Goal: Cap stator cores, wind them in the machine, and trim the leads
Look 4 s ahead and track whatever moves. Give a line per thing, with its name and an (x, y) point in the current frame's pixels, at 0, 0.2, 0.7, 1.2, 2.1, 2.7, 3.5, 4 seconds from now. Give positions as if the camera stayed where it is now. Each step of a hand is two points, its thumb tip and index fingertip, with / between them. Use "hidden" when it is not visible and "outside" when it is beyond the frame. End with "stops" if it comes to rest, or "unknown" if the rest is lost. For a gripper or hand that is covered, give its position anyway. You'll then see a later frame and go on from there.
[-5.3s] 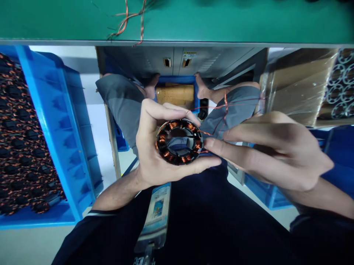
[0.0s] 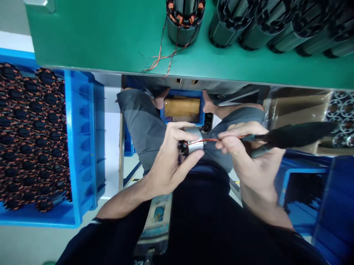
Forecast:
copper-wound stator core: (191, 143) (188, 136) (192, 143) (191, 137) (181, 128) (184, 140) (177, 116) (180, 123)
teal-handled wire cutters: (282, 138) (257, 130) (255, 143) (246, 158) (214, 156) (211, 156) (187, 122) (186, 110)
left hand: (203, 156)/(197, 141) (191, 146)/(187, 141) (193, 145)/(186, 144) (192, 136)/(185, 137) (182, 137)/(196, 146) (192, 152)/(189, 150) (176, 112)/(174, 113) (182, 124)/(180, 115)
right hand: (215, 139)/(216, 139) (213, 136)/(212, 142) (197, 157)/(200, 142) (200, 156)/(208, 131) (209, 165)/(202, 153) (205, 162)/(193, 149) (180, 111)/(183, 126) (181, 117)/(182, 120)

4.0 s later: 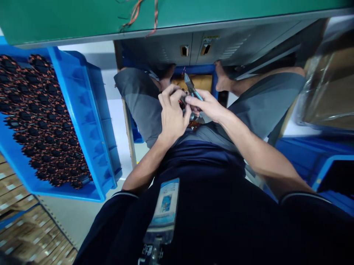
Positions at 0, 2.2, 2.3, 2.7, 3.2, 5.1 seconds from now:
copper-wound stator core: (185, 105) (189, 124) (190, 124) (190, 122) (200, 129) (87, 195)
teal-handled wire cutters: (191, 88) (225, 136) (225, 135) (224, 126) (227, 130) (163, 159)
left hand: (188, 106)/(184, 95) (193, 133)/(191, 114) unknown
right hand: (184, 97)/(187, 102) (219, 137)/(204, 120) (216, 135)/(203, 121) (221, 129)/(206, 103) (221, 132)/(204, 109) (163, 167)/(154, 159)

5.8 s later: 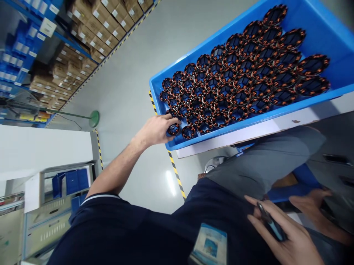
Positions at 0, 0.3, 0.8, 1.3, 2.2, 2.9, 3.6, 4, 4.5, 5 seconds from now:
copper-wound stator core: hidden hidden hidden hidden hidden outside outside outside (352, 210) outside
teal-handled wire cutters: (270, 222) (272, 222) (260, 218) (290, 247) hidden outside outside outside outside outside
left hand: (172, 135)/(179, 125) (175, 131)/(180, 116) (211, 129)/(215, 107) unknown
right hand: (250, 218)/(247, 199) (250, 218)/(249, 201) (246, 215)/(244, 196) (274, 240)/(277, 232) unknown

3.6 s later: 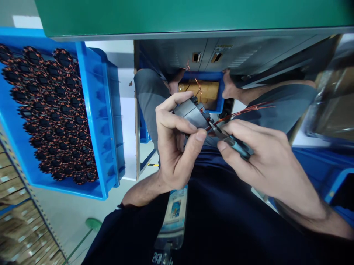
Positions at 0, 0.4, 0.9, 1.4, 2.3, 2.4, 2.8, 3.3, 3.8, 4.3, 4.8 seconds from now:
copper-wound stator core: (193, 118) (187, 103) (188, 105) (210, 119) (195, 119) (196, 120) (202, 124) (204, 124) (216, 134) (217, 133) (199, 111)
teal-handled wire cutters: (231, 141) (203, 108) (207, 92) (246, 116) (253, 105) (244, 127) (244, 140) (240, 124) (249, 134) (246, 130) (219, 106)
left hand: (188, 129)/(197, 127) (186, 101)/(187, 104) (193, 106)/(194, 98) (204, 132)/(212, 95) (192, 124)/(192, 102) (193, 125)/(194, 102) (206, 137)/(205, 105) (209, 139)/(205, 107) (238, 167)/(224, 114) (240, 171)/(222, 120) (200, 107)/(194, 102)
right hand: (218, 143)/(223, 148) (198, 105)/(201, 119) (196, 100)/(196, 103) (210, 145)/(212, 129) (231, 128)/(227, 114) (235, 140)/(222, 121) (241, 146)/(215, 117) (234, 132)/(217, 105) (236, 137)/(224, 104) (236, 138)/(219, 106) (222, 113)/(205, 93)

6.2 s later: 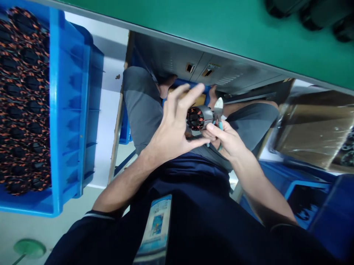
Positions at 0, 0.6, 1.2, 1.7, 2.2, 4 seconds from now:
copper-wound stator core: (199, 118) (167, 159) outside (44, 208) (47, 202) (53, 199)
teal-handled wire cutters: (218, 116) (205, 156) (139, 162) (127, 168) (125, 175) hidden
left hand: (212, 141)/(203, 93) (177, 190)/(117, 142) (33, 229)/outside (55, 207)/(36, 204) (51, 207)/(38, 202) (51, 204)/(50, 198)
right hand: (205, 124)/(209, 132) (172, 177)/(182, 173) (139, 175)/(128, 165) (131, 180)/(119, 170) (123, 185)/(118, 175) unknown

